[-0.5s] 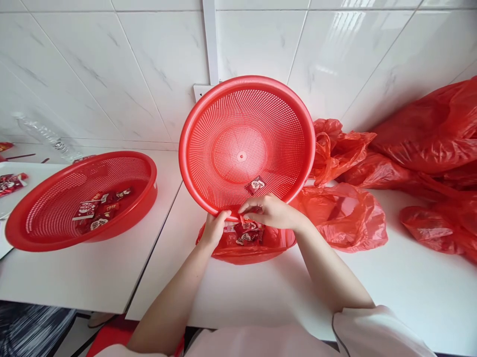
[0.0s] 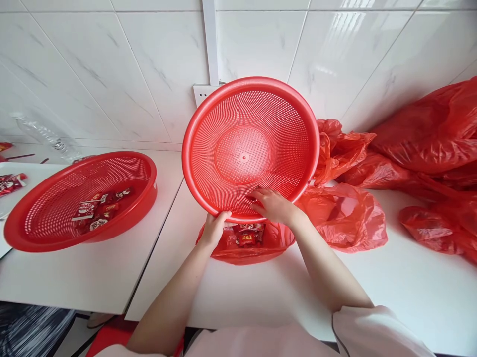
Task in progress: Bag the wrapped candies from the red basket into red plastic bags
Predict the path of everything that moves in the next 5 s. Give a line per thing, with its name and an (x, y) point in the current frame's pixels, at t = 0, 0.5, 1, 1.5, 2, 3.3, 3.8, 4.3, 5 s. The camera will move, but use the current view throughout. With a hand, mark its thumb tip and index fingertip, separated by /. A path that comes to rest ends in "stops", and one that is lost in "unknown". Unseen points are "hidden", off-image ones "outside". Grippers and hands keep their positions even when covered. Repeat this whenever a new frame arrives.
large red mesh basket: (250, 150) (238, 150) (226, 149) (236, 113) (262, 93) (28, 300) (55, 229) (56, 223) (56, 223)
second red mesh basket: (81, 200) (81, 200) (81, 200) (81, 200) (84, 197) hidden (219, 170) (220, 166) (220, 166)
red plastic bag: (247, 242) (247, 242) (247, 242) (247, 242) (247, 242) (247, 242) (247, 242) (239, 250) (267, 254)
dark red candy with white emblem: (257, 193) (254, 200) (260, 236) stops
left hand: (230, 210)/(230, 207) (225, 207)/(224, 202) (219, 204)/(220, 200) (202, 198)/(200, 184) (164, 200)/(146, 199) unknown
right hand: (251, 204)/(248, 195) (259, 199)/(248, 196) (261, 211)/(249, 211) (274, 181)/(282, 171) (290, 173)/(300, 164) (147, 266)/(150, 245) (118, 258)/(131, 207) (261, 262)/(249, 255) (294, 211)/(313, 228)

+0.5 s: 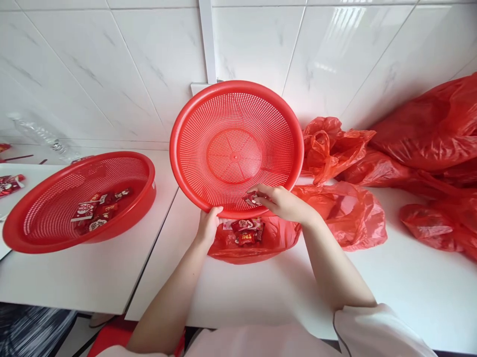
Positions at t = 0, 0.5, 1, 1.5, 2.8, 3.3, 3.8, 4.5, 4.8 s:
large red mesh basket: (236, 150) (225, 149) (233, 113) (260, 92) (25, 303) (53, 230) (53, 225) stops
second red mesh basket: (79, 201) (79, 201) (79, 201) (82, 198) hidden (217, 170) (219, 166) stops
red plastic bag: (249, 241) (249, 241) (249, 241) (249, 241) (249, 241) (249, 241) (237, 250) (262, 253) (271, 251)
dark red candy with white emblem: (253, 199) (259, 235) (259, 235) (259, 235) (259, 235) (259, 235) (259, 235) (259, 235) hidden
left hand: (223, 207)/(222, 202) (218, 204)/(219, 200) (201, 198)/(198, 184) (163, 201)/(145, 200) unknown
right hand: (258, 199)/(246, 195) (259, 211)/(248, 211) (273, 180)/(281, 171) (289, 173)/(299, 163) (146, 267)/(149, 246) (117, 259)/(129, 207) (260, 263)/(248, 255) (293, 210)/(312, 228) (324, 180)/(311, 173)

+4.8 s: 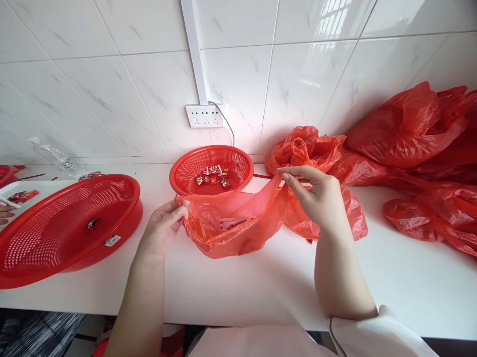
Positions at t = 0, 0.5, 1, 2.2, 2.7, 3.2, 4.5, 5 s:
red plastic bag: (233, 224) (231, 213) (222, 235) (229, 231) (243, 224) (231, 200) hidden hidden
left hand: (185, 207)/(189, 204) (240, 212)/(238, 191) (231, 193)/(239, 208) (228, 211)/(240, 208) (195, 204)/(195, 209) (170, 198)/(168, 205) (205, 200)/(205, 200) (203, 198)/(203, 198)
right hand: (286, 176)/(279, 172) (250, 207)/(233, 201) (249, 203)/(242, 197) (243, 197)/(238, 200) (278, 201)/(279, 206) (303, 184)/(312, 197) unknown

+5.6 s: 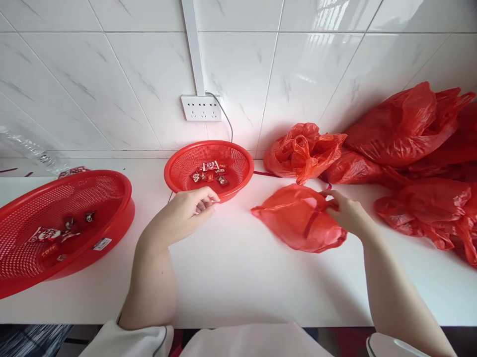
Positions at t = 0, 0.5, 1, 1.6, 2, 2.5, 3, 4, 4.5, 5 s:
second red mesh basket: (209, 172) (209, 172) (209, 172) (209, 172) (209, 172) (209, 172) (209, 172) (209, 172) (214, 170) (218, 156)
second red plastic bag: (302, 217) (258, 241) (221, 247) (242, 251) (227, 242) (231, 246) (243, 226) (232, 237) (237, 230) (237, 230)
left hand: (218, 206)/(218, 207) (244, 221)/(245, 214) (219, 208)/(205, 221) (242, 240)/(239, 243) (214, 246)/(214, 248) (207, 259)/(214, 246) (220, 236)/(228, 224) (209, 202)/(217, 211) (208, 204)/(214, 200) (213, 207)/(218, 203)
right hand: (330, 207)/(322, 194) (285, 198)/(276, 187) (261, 227)/(252, 222) (269, 220)/(266, 224) (245, 228)/(238, 228) (269, 241)/(263, 242) (242, 226)/(236, 229) unknown

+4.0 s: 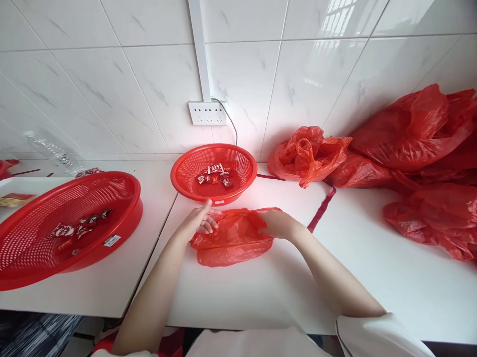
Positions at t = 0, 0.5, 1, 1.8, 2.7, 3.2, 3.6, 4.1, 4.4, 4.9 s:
second red mesh basket: (214, 175) (218, 171) (222, 158) (217, 156) (224, 158) (221, 154) (218, 153) (220, 154) (220, 153) (229, 157)
red and white wrapped candy: hidden hidden hidden (226, 194) (229, 200) (229, 201) (238, 201) (233, 203) (246, 221) hidden
left hand: (213, 202)/(221, 211) (212, 204)/(218, 200) (217, 207)/(222, 203) (217, 206)/(221, 201) (217, 208)/(219, 201) (216, 207)/(220, 201) (214, 206)/(218, 202) (215, 207)/(218, 203) (215, 207)/(217, 203) (219, 209)/(222, 203)

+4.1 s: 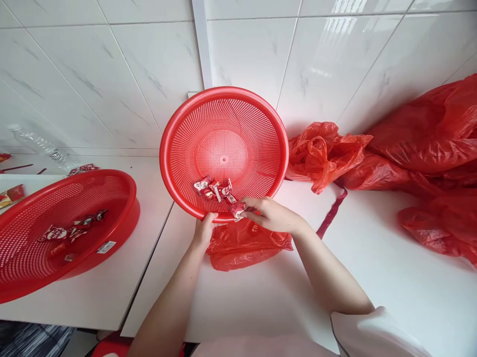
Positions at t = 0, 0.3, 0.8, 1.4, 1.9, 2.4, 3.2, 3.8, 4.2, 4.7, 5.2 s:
second red mesh basket: (224, 155) (223, 154) (235, 158) (235, 156) (234, 156) (246, 156) (235, 155) (240, 155) (239, 159) (238, 156) (245, 158)
red and white wrapped candy: (238, 210) (251, 229) hidden hidden (251, 228) (251, 228) (251, 228) hidden hidden hidden hidden
small candy with white label: (230, 198) (230, 198) (232, 204) (230, 205) (240, 219) (246, 243) stops
red and gold wrapped candy: hidden hidden hidden (220, 205) (220, 205) (220, 205) (239, 214) (262, 238) (262, 238) (262, 238) hidden
dark candy with white emblem: (201, 184) (201, 184) (201, 184) (201, 184) (201, 184) (201, 184) (201, 184) (201, 184) (236, 217) (241, 234) (254, 249)
red candy packet with white edges: (224, 188) (224, 188) (224, 188) (224, 188) (224, 188) (224, 188) (224, 188) (224, 188) (224, 188) (224, 188) (241, 200)
left hand: (218, 212)/(221, 207) (217, 212)/(219, 207) (222, 215)/(225, 207) (221, 215)/(223, 205) (220, 215)/(222, 208) (226, 218)/(227, 211) stops
right hand: (246, 215)/(238, 215) (251, 221)/(250, 226) (236, 226)/(229, 204) (235, 230)/(227, 207) (243, 215)/(235, 217) (232, 221)/(226, 198) (246, 215)/(242, 221) (240, 209)/(237, 195) (239, 223)/(231, 218) (243, 232)/(240, 234) (243, 212)/(238, 198)

